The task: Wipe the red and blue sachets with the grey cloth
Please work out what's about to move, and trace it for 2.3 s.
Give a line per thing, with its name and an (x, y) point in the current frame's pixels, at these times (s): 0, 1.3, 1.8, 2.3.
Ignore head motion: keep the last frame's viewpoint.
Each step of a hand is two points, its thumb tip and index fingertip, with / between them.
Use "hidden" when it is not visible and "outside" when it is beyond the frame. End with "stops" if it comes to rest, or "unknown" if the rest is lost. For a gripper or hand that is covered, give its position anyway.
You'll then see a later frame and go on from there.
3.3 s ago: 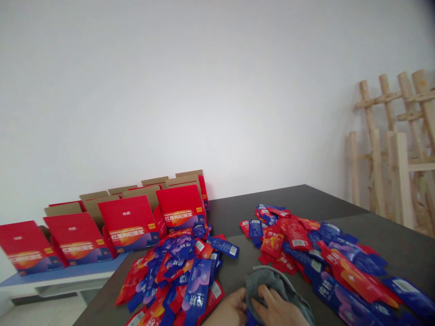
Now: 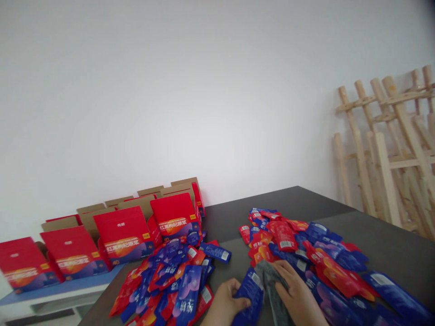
blue sachet: (249, 296) (245, 310) (255, 303) (244, 304)
left hand: (247, 306)/(242, 295) (248, 312)/(243, 314) (248, 313)/(244, 311) (244, 317)/(242, 308)

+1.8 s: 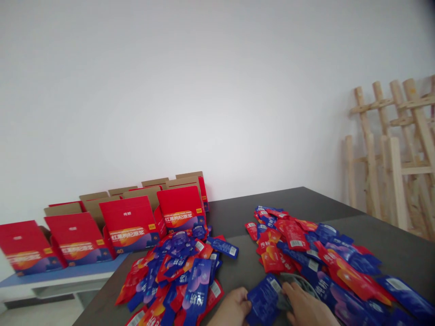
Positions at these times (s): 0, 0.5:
blue sachet: (264, 300) (251, 300)

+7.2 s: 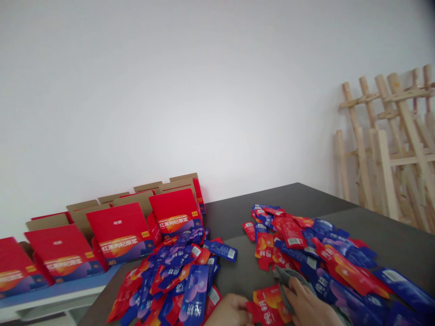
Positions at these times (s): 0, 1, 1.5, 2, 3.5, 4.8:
grey cloth: hidden (292, 289) hidden hidden (276, 282) (285, 287)
red sachet: (269, 306) (260, 309) (252, 298) (245, 296) (187, 248) (187, 248)
red sachet: (264, 248) (264, 248) (264, 248) (264, 248) (266, 245) (256, 314)
left hand: (254, 323)/outside (258, 307)/(253, 316) (247, 290)/(251, 302) (248, 291)/(253, 306) (272, 266)/(258, 249) outside/(265, 317)

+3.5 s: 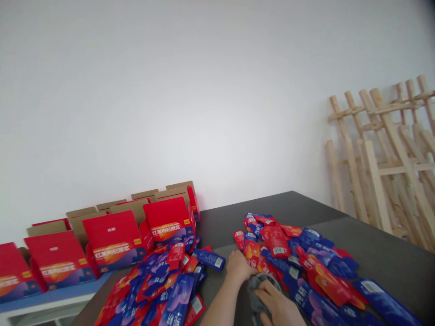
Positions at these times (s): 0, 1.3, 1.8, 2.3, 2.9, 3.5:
grey cloth: (260, 292) (269, 298) (274, 298) (278, 298) (269, 292) (251, 293)
red sachet: (252, 254) (235, 323) (247, 315) (246, 316) (242, 317) (224, 321)
left hand: (259, 276)/(247, 258) outside outside/(246, 323) outside/(246, 322) outside/(241, 323) (220, 324)/(237, 325)
right hand: (268, 316)/(251, 298) outside/(240, 318) unknown

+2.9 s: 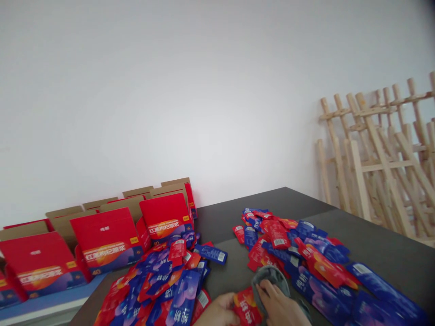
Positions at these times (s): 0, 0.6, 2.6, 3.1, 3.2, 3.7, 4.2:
grey cloth: (270, 282) (254, 284) hidden hidden hidden (263, 284) (275, 303)
red sachet: (247, 307) (229, 313) (188, 246) (208, 245) stops
red sachet: (239, 234) (239, 234) (239, 234) (239, 230) (239, 230) (247, 273) (257, 296)
left hand: (241, 325)/(247, 313) (226, 316)/(242, 316) (182, 244)/(183, 244) (241, 231)/(235, 230) (242, 231)/(236, 231) (236, 273)/(241, 277) (250, 320)/(246, 313)
right hand: (275, 314)/(254, 290) (258, 317)/(239, 305) unknown

